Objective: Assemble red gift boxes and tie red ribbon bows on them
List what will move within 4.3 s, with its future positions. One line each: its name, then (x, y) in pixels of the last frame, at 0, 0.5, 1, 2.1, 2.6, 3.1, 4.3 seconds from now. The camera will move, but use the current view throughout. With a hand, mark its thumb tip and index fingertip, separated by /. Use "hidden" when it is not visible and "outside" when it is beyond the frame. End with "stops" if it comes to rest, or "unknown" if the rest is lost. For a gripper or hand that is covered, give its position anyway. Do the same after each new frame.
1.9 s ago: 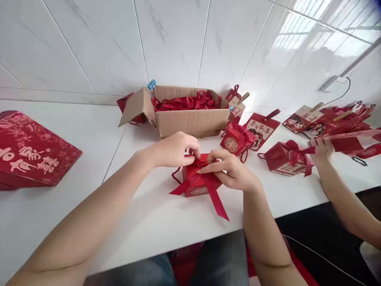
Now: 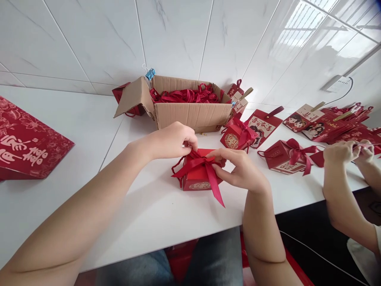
red satin ribbon: (199, 160) (198, 160) (201, 159) (207, 165) (205, 162) (203, 164) (201, 161)
left hand: (187, 147)/(194, 155) (186, 148)/(196, 154) (195, 151)/(204, 151) (204, 164)/(202, 167) (203, 153)/(201, 153) (194, 161)/(198, 167) (191, 161)/(189, 154)
right hand: (218, 167)/(207, 162) (217, 171)/(200, 161) (217, 169)/(204, 161) (224, 167)/(222, 165) (224, 165)/(215, 160) (214, 164)/(205, 165) (213, 167)/(207, 161)

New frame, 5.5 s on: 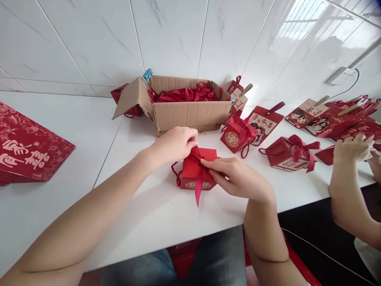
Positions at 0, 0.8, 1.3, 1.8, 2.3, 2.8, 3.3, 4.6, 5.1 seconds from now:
red hexagonal gift box: (198, 172) (197, 170) (196, 170) (195, 171) (196, 169) (196, 170) (196, 169) (201, 167) (202, 162)
red satin ribbon: (198, 160) (198, 157) (199, 155) (200, 156) (201, 156) (199, 153) (200, 153) stops
left hand: (198, 142)/(191, 149) (200, 141)/(197, 147) (199, 139)/(196, 143) (201, 141)/(197, 146) (204, 137)/(200, 134) (203, 155)/(197, 148) (192, 153)/(198, 160) (207, 162)/(195, 162) (187, 146)/(181, 138)
right hand: (214, 172)/(199, 168) (210, 173)/(198, 161) (209, 173)/(208, 172) (208, 176)/(210, 176) (214, 156)/(209, 149) (201, 143)/(197, 147) (208, 148)/(208, 152) (214, 161)/(221, 163) (211, 173)/(212, 131)

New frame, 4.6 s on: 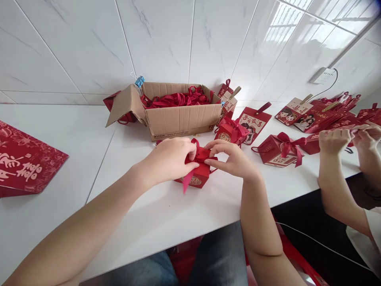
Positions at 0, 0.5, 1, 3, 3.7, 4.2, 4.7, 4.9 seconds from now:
red hexagonal gift box: (195, 168) (195, 164) (195, 158) (202, 156) (244, 129) stops
red satin ribbon: (196, 156) (195, 153) (194, 147) (203, 147) (246, 121) stops
red floral gift box with Chinese characters: (23, 160) (23, 160) (23, 160) (23, 160) (23, 160) (23, 160) outside (66, 185)
red scalloped gift box with couple picture: hidden hidden hidden hidden outside outside outside (52, 163)
left hand: (200, 164)/(189, 164) (180, 149)/(175, 142) (175, 159)/(174, 155) unknown
right hand: (207, 162)/(214, 163) (205, 174)/(204, 134) (205, 166)/(201, 143) (200, 167)/(225, 138) (217, 144)/(231, 127) (214, 146)/(223, 127) stops

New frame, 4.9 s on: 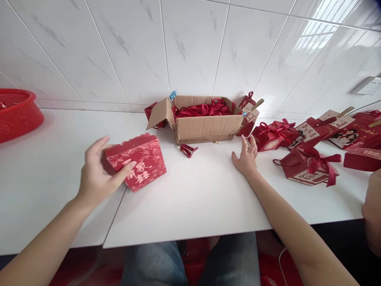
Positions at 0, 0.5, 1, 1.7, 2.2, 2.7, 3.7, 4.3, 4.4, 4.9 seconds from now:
red floral gift box with Chinese characters: (138, 164) (146, 144) (157, 148) (165, 152) (179, 165) (176, 197) stops
red scalloped gift box with couple picture: (122, 151) (130, 133) (149, 130) (151, 139) stops
left hand: (132, 164)/(106, 137) (139, 140)/(121, 118) (155, 150)/(144, 135) (167, 172)/(156, 155) (166, 164)/(158, 152) (169, 170)/(169, 168) (177, 165)/(177, 170) stops
right hand: (234, 152)/(242, 136) (234, 152)/(240, 136) (235, 152)/(241, 136) (196, 170)/(204, 145) (186, 154)/(187, 150) (179, 171)/(183, 165) (197, 148)/(194, 148) (182, 145)/(181, 145) (176, 150)/(176, 150) (176, 152)/(174, 155)

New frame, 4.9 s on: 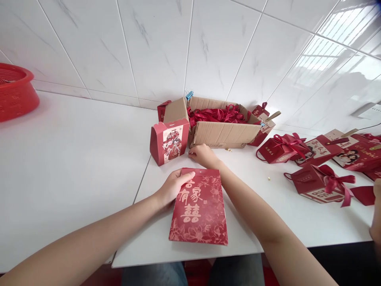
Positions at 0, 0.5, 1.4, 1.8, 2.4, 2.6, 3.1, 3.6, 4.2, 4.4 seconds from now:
red floral gift box with Chinese characters: (199, 206) (198, 164) (211, 156) (211, 156) (211, 156) (211, 156) (211, 156) (211, 156) (212, 159) (219, 175)
dark red strap handle: (192, 155) (223, 169) (218, 198) (206, 189) (202, 192) (199, 191) (207, 190) (216, 187) (218, 174) (235, 176)
left hand: (199, 172)/(198, 178) (193, 153)/(189, 157) (218, 189)/(220, 190) (211, 181)/(210, 183) (213, 179)/(211, 178) (213, 178)/(212, 177) (214, 183)/(214, 183) (214, 184)/(214, 184) (207, 155)/(207, 136) (205, 166)/(214, 172)
right hand: (191, 156)/(188, 159) (241, 153)/(237, 155) (227, 182)/(222, 182) (218, 178)/(218, 179) (219, 178)/(214, 174) (217, 176)/(212, 173) (221, 181)/(212, 177) (220, 185)/(217, 184) (236, 170)/(231, 167) (249, 169)/(249, 165)

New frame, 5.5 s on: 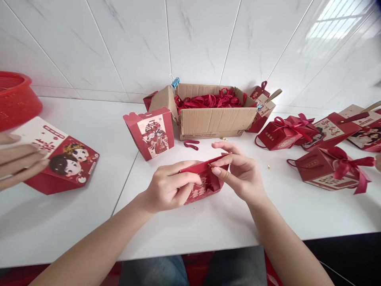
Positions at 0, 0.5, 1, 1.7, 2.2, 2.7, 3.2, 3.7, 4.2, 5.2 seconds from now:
red floral gift box with Chinese characters: (201, 181) (205, 181) (212, 168) (203, 184) (203, 171) (202, 173) (204, 172) (200, 171) (200, 171) (197, 174)
dark red strap handle: (214, 180) (215, 181) (211, 171) (173, 148) (193, 191) (190, 188) (186, 184) stops
left hand: (191, 176)/(201, 186) (191, 178)/(203, 187) (208, 178)/(203, 179) (174, 147)/(180, 154) (191, 183)/(199, 182) (188, 180)/(204, 184) (196, 191)/(214, 179) (196, 178)/(210, 177) (194, 178)/(209, 179) (194, 182)/(210, 180)
right hand: (213, 170)/(212, 168) (214, 169)/(215, 161) (220, 157)/(223, 160) (211, 177)/(212, 175) (205, 193)/(204, 196) (206, 192)/(202, 194) (206, 190)/(203, 190) (205, 189)/(202, 192) (203, 191)/(201, 191) (204, 191)/(205, 190)

